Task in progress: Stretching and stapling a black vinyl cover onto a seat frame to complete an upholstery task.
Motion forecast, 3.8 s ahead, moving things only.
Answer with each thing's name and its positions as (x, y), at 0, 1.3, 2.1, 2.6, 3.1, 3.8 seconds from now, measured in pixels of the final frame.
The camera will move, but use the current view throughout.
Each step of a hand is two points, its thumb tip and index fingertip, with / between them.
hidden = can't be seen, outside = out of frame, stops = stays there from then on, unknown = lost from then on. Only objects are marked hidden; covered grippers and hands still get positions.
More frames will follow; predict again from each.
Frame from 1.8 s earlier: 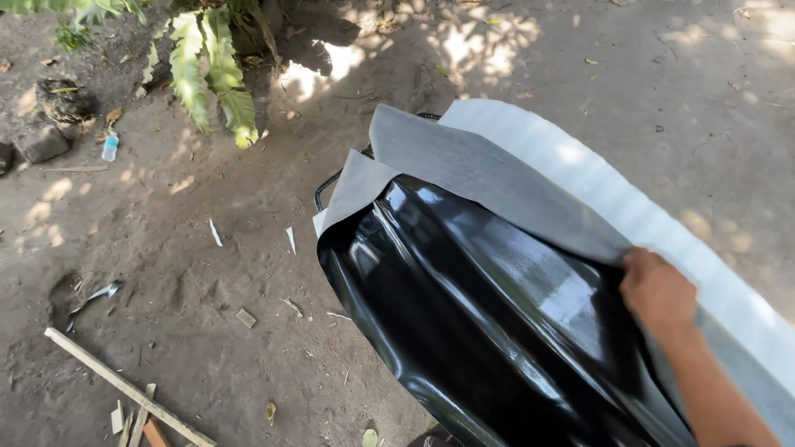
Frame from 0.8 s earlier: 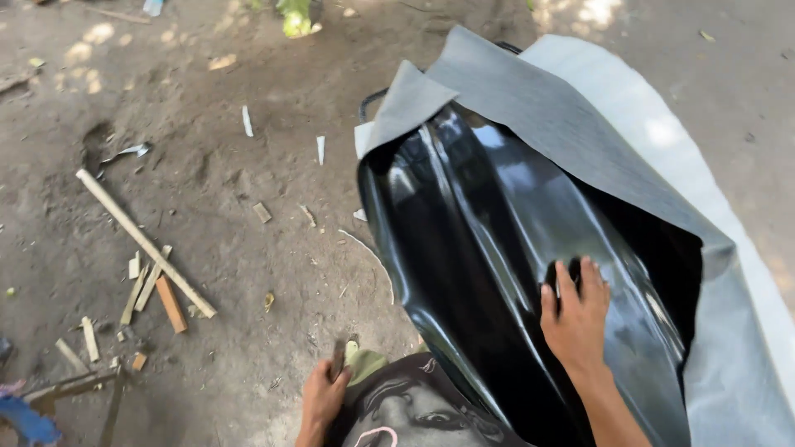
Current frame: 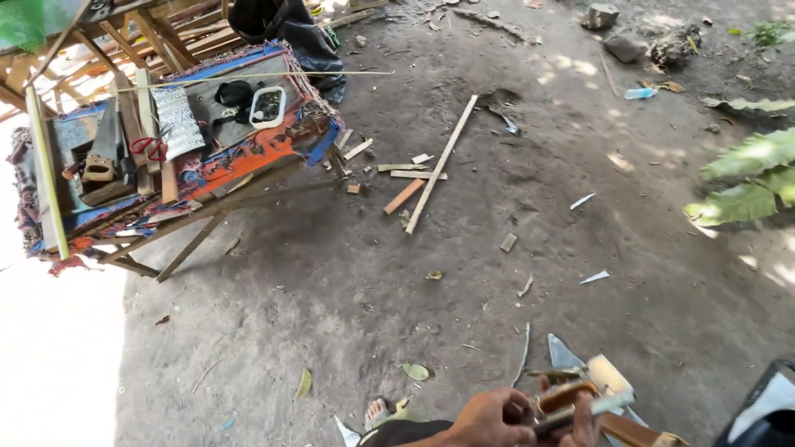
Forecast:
glossy black vinyl cover with grey backing: (768, 416) (768, 416) (768, 416) (768, 416) (768, 416) outside
metal staple gun with orange grip: (574, 407) (354, 128) (335, 139) (379, 318) (571, 436) outside
left hand: (529, 438)/(524, 407) (344, 146)/(344, 139) unknown

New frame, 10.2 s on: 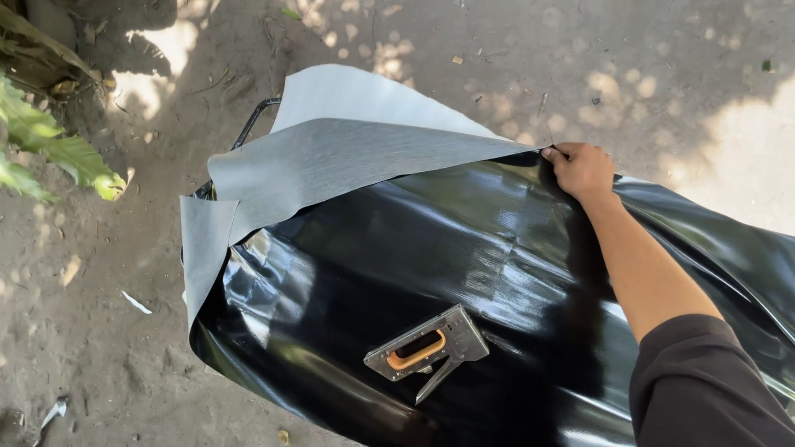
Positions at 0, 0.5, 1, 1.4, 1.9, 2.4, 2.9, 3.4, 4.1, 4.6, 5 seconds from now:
glossy black vinyl cover with grey backing: (522, 304) (519, 293) (504, 283) (507, 311) (491, 363) (488, 360) (526, 356) (518, 368) (486, 327) (465, 330) (469, 343)
metal staple gun with orange grip: (429, 350) (429, 350) (429, 350) (429, 350) (429, 350) (429, 350) (429, 350) (433, 344) outside outside outside
right hand: (548, 151)/(550, 155) (550, 148)/(553, 150) (544, 148)/(553, 153) (590, 281)/(602, 266) outside outside (429, 438)/outside outside (440, 426)/(446, 435) (445, 426)/(449, 436) (448, 428)/(452, 437)

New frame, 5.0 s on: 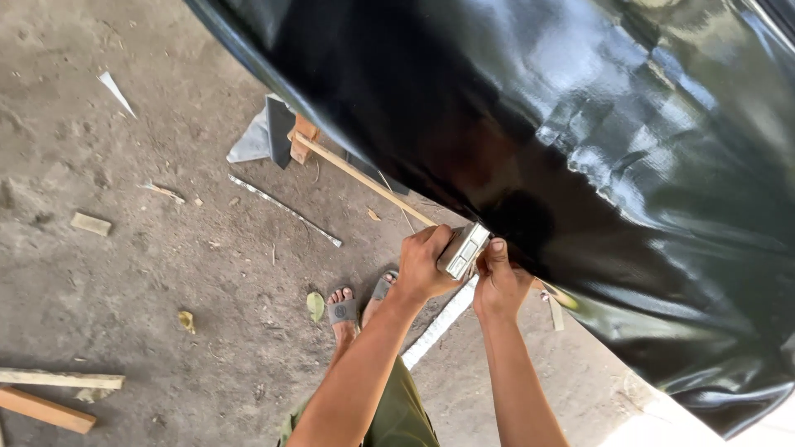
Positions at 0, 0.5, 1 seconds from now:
left hand: (464, 254)/(449, 250) (454, 285)/(456, 265) (469, 254)/(459, 253)

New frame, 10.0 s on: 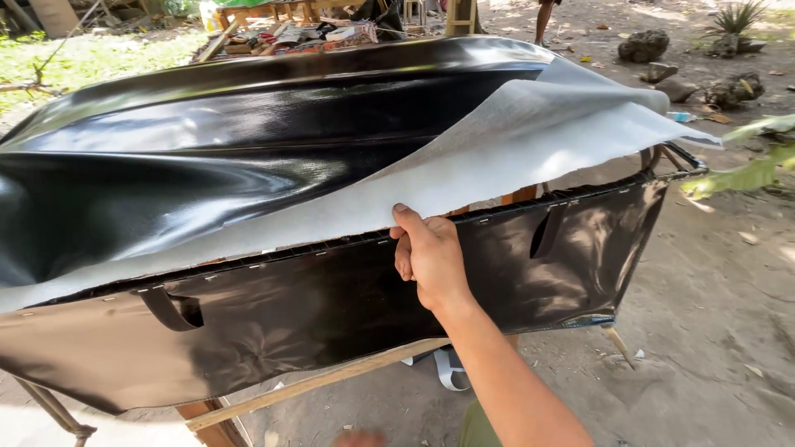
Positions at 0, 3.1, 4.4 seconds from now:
metal staple gun with orange grip: hidden outside (342, 297)
white foam padding sheet: (397, 205) (414, 141) (471, 234)
left hand: (390, 429)/(380, 408) outside (365, 311)/(351, 333)
right hand: (397, 208)/(389, 240) (328, 182)/(322, 150) (361, 267)/(366, 284)

